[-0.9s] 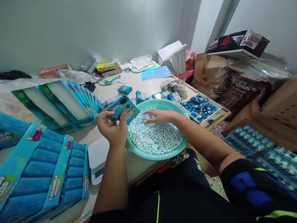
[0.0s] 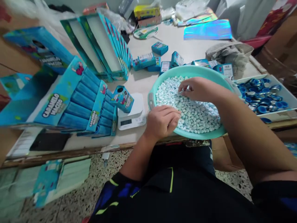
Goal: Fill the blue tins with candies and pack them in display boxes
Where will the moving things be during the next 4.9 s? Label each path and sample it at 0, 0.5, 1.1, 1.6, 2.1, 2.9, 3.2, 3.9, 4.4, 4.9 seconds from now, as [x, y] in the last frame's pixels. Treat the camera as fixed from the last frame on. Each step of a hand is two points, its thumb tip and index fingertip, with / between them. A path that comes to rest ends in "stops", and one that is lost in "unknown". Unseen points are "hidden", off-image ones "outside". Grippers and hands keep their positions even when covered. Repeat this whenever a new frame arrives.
left hand: [178, 118]/[181, 118] [179, 120]/[180, 117] [184, 119]/[184, 119] [186, 119]/[188, 120] [188, 118]/[188, 121] [170, 109]/[174, 110] [180, 110]/[184, 112] [114, 89]/[115, 88] [119, 91]/[119, 88] [120, 86]/[119, 78]
right hand: [181, 95]/[179, 95] [185, 87]/[181, 88] [183, 96]/[181, 95] [183, 100]/[181, 99] unknown

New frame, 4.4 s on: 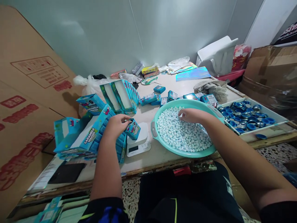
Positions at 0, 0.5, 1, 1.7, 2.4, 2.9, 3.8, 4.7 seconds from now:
left hand: [131, 121]/[132, 119] [133, 117]/[132, 112] [180, 135]/[179, 132] [175, 132]/[179, 131] [173, 132]/[178, 132] [157, 127]/[160, 128] [129, 120]/[130, 119] [131, 122]/[133, 121]

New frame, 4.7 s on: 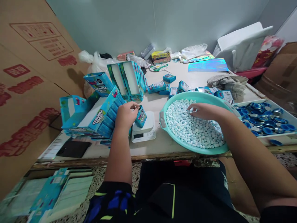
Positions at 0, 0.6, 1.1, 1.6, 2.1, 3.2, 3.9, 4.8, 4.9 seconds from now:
left hand: [138, 108]/[139, 107] [137, 107]/[139, 105] [134, 104]/[136, 102] [137, 103]/[139, 102] [134, 103]/[137, 103] [138, 104]/[139, 103] [138, 102]/[137, 102] [138, 106]/[136, 107] [139, 107]/[139, 107]
right hand: [191, 113]/[187, 111] [191, 113]/[187, 111] [191, 113]/[187, 112] [189, 113]/[188, 112] [189, 112]/[190, 114] [192, 109]/[190, 112] [187, 115]/[188, 115] [185, 112]/[193, 117] [184, 109]/[194, 116]

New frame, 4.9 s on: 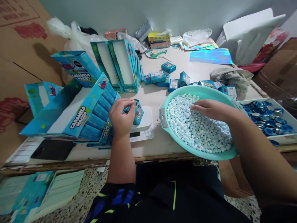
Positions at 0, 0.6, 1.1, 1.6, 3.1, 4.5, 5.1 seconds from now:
left hand: [135, 103]/[135, 103] [134, 101]/[133, 101] [136, 102]/[133, 101] [134, 101]/[132, 99] [132, 100]/[127, 102] [148, 104]/[150, 101] [203, 131]/[199, 128]
right hand: [189, 107]/[197, 115] [188, 106]/[195, 114] [188, 110]/[193, 113] [190, 109]/[192, 113] [190, 112]/[192, 115] [192, 113]/[191, 113] [198, 118]/[194, 115]

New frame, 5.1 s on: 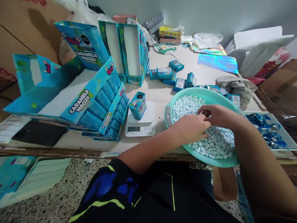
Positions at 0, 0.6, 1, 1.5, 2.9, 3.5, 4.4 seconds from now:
left hand: [206, 135]/[201, 131] [203, 129]/[201, 131] [197, 127]/[198, 130] [196, 132]/[196, 135] [198, 131]/[197, 134] [203, 131]/[199, 134] [204, 133]/[203, 134]
right hand: [201, 121]/[197, 117] [202, 115]/[202, 115] [198, 110]/[194, 110] [152, 90]/[149, 91] [167, 91]/[162, 89] [193, 115]/[191, 114] [193, 116]/[189, 114]

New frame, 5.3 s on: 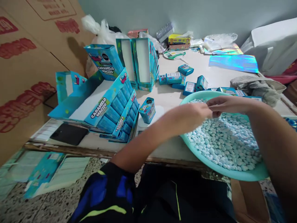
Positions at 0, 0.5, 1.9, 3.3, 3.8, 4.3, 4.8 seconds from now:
left hand: [203, 117]/[208, 121] [148, 94]/[148, 92] [199, 131]/[198, 128] [178, 110]/[184, 112] [152, 95]/[153, 92] [150, 96]/[149, 93] [151, 101]/[149, 101]
right hand: [203, 112]/[205, 114] [200, 113]/[208, 119] [205, 120]/[203, 114] [204, 116]/[205, 116] stops

